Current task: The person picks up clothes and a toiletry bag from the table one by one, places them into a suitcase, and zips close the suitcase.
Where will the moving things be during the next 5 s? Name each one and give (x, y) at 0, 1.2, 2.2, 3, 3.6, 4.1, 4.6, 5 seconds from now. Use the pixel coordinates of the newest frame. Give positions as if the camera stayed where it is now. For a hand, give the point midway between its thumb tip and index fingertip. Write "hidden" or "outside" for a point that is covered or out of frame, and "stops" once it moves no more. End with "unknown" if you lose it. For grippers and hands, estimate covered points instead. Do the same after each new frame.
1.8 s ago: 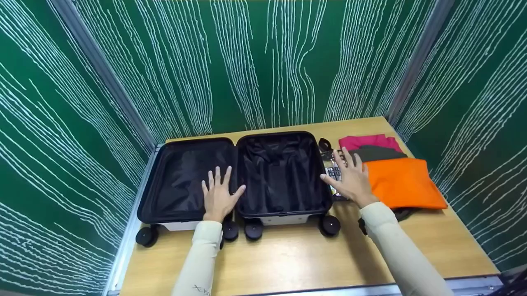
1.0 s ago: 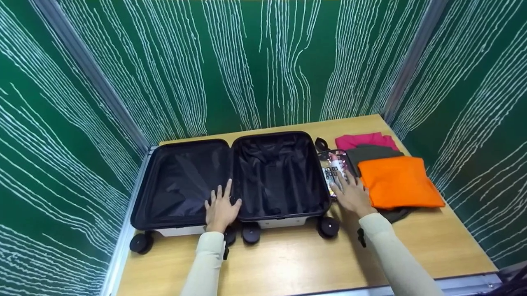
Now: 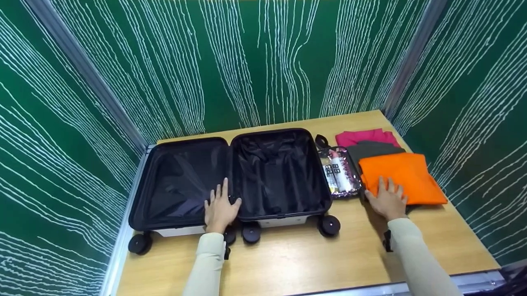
folded orange shirt: (401, 177) (403, 178) (406, 178) (407, 178) (408, 176) (408, 167) (403, 154) (414, 151)
right hand: (382, 182) (389, 187) (400, 190) (402, 190) (403, 183) (407, 174) (422, 161) (439, 152)

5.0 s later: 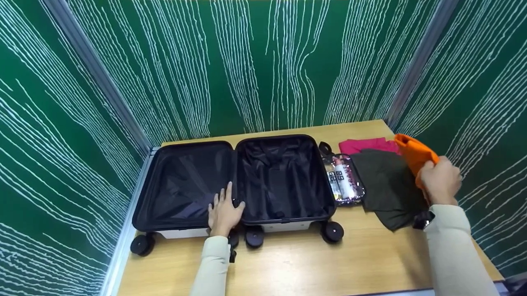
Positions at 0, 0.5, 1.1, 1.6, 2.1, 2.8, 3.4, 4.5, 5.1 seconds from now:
folded orange shirt: (418, 160) (417, 161) (394, 157) (376, 156) (367, 154) (360, 148) (351, 144) (325, 147) (316, 152)
right hand: (442, 162) (446, 151) (426, 142) (410, 140) (400, 137) (393, 132) (382, 128) (354, 132) (344, 139)

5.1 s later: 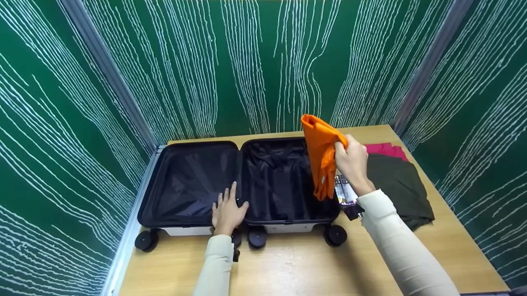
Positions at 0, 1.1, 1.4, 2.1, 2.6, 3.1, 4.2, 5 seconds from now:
folded orange shirt: (322, 155) (322, 163) (319, 166) (314, 171) (307, 174) (300, 179) (290, 184) (286, 189)
right hand: (350, 143) (345, 153) (342, 155) (336, 159) (325, 162) (315, 169) (296, 178) (290, 190)

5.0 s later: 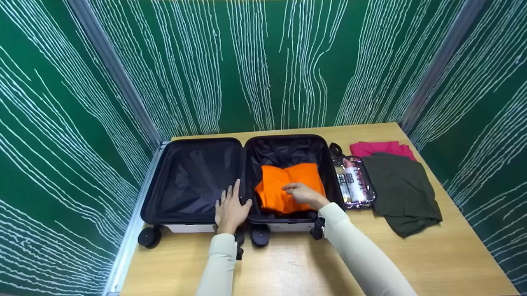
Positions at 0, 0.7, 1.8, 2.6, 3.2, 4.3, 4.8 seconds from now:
right hand: (295, 189) (302, 181) (375, 170) (396, 201) (392, 204) (400, 203) (402, 201)

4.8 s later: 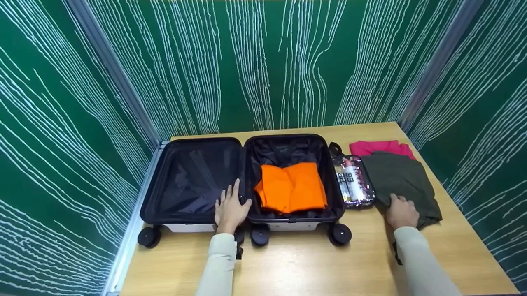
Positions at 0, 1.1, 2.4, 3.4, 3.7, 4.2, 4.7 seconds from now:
dark olive green garment: (402, 187) (407, 183) (407, 183) (407, 182) (407, 181) (406, 177) (404, 169)
right hand: (401, 200) (413, 198) (416, 195) (413, 197) (414, 194) (414, 187) (422, 176)

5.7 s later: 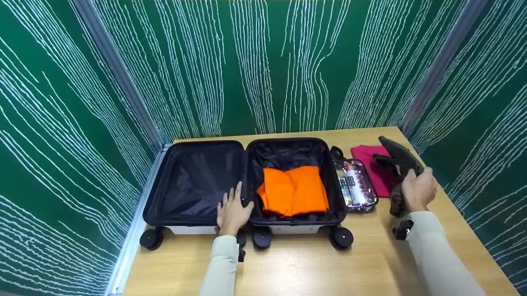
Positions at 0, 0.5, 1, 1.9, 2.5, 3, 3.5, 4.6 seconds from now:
dark olive green garment: (402, 169) (401, 168) (397, 165) (395, 162) (389, 160) (382, 156) (375, 153) (354, 148)
right hand: (427, 168) (424, 163) (424, 154) (430, 147) (425, 144) (419, 141) (411, 137) (386, 130)

